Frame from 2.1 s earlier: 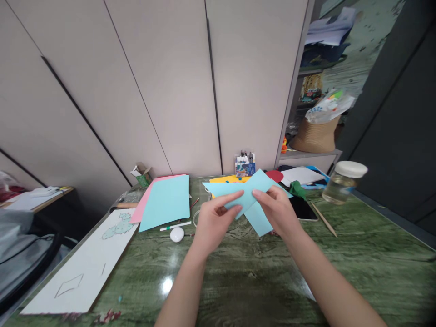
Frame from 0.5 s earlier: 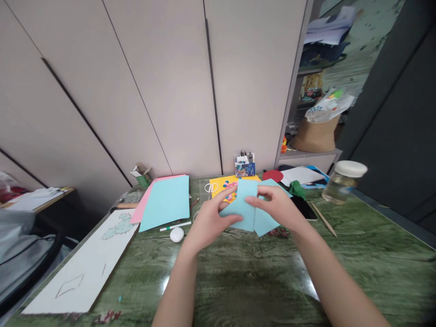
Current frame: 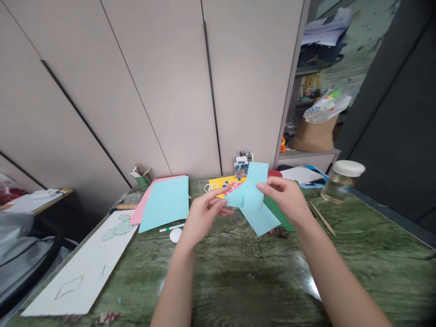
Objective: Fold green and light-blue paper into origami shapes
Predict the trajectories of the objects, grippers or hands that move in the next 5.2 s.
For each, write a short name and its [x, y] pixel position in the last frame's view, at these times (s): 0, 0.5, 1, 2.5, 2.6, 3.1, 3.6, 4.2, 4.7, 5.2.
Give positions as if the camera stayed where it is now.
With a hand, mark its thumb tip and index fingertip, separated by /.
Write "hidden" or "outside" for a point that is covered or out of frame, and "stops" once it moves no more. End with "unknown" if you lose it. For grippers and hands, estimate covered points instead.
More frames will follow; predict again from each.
small light-blue paper piece: [250, 190] [246, 200] [236, 200] [245, 232] [243, 248] [243, 242] [250, 258] stops
left hand: [228, 200]/[232, 187] [223, 198]/[221, 181] [238, 212]/[238, 193] [244, 248]/[246, 218] [240, 264]/[249, 234] [218, 235]/[225, 225] [231, 259]/[241, 245] [232, 263]/[244, 248] [233, 264]/[246, 248] [235, 263]/[247, 251]
right hand: [257, 185]/[265, 195] [252, 192]/[264, 202] [244, 197]/[252, 207] [245, 229]/[243, 222] [246, 240]/[243, 230] [252, 246]/[247, 231] [268, 264]/[260, 258] [253, 302]/[242, 267] stops

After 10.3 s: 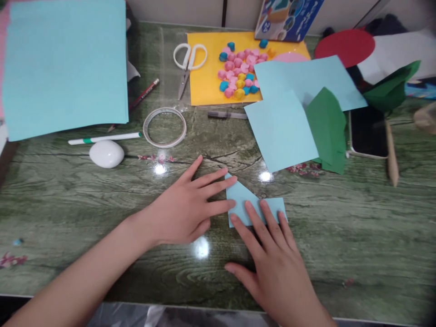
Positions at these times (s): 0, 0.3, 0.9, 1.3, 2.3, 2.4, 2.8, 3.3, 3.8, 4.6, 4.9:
left hand: [211, 216]/[235, 207] [210, 215]/[235, 207] [212, 214]/[235, 201] [215, 221]/[238, 204] [224, 230]/[238, 209] [226, 233]/[239, 212] [233, 230]/[239, 215] [237, 224]/[246, 212] [238, 224]/[245, 208] [235, 224]/[242, 208] [235, 224]/[241, 209]

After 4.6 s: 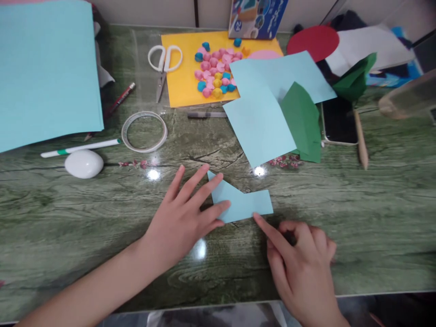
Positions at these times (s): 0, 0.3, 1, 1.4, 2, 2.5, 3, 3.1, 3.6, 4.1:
right hand: [274, 243]/[258, 217] [276, 240]/[259, 216] [281, 235]/[267, 212] [279, 237]/[266, 212] [277, 236]/[265, 212] [276, 236]/[265, 212] [260, 243]/[249, 220] [253, 246]/[235, 226] [283, 232]/[266, 214] [275, 227]/[265, 214]

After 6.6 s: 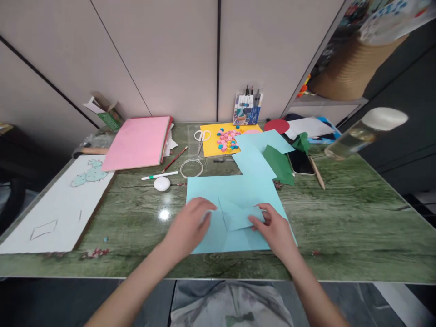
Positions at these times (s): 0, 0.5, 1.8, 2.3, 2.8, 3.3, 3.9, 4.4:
left hand: [206, 215]/[215, 210] [222, 250]/[235, 227] [223, 223]/[231, 205] [223, 224]/[233, 208] [223, 223]/[233, 207] [225, 231]/[234, 215] [223, 236]/[234, 222] [223, 242]/[236, 223]
right hand: [252, 217]/[255, 210] [245, 242]/[238, 224] [233, 253]/[229, 225] [232, 255]/[225, 222] [234, 254]/[225, 223] [234, 256]/[224, 222] [252, 234]/[246, 212] [245, 245]/[237, 226]

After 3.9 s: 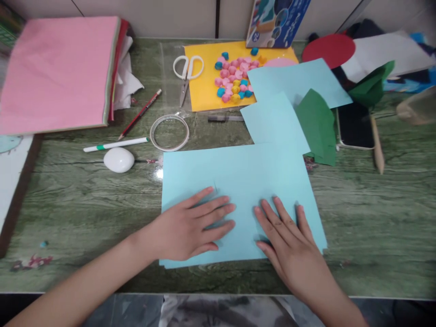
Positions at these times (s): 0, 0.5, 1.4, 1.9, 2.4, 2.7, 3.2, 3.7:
right hand: [259, 238]/[254, 210] [249, 259]/[239, 232] [243, 267]/[231, 230] [245, 269]/[231, 231] [252, 271]/[242, 230] [253, 265]/[243, 228] [272, 244]/[261, 223] [292, 239]/[281, 221]

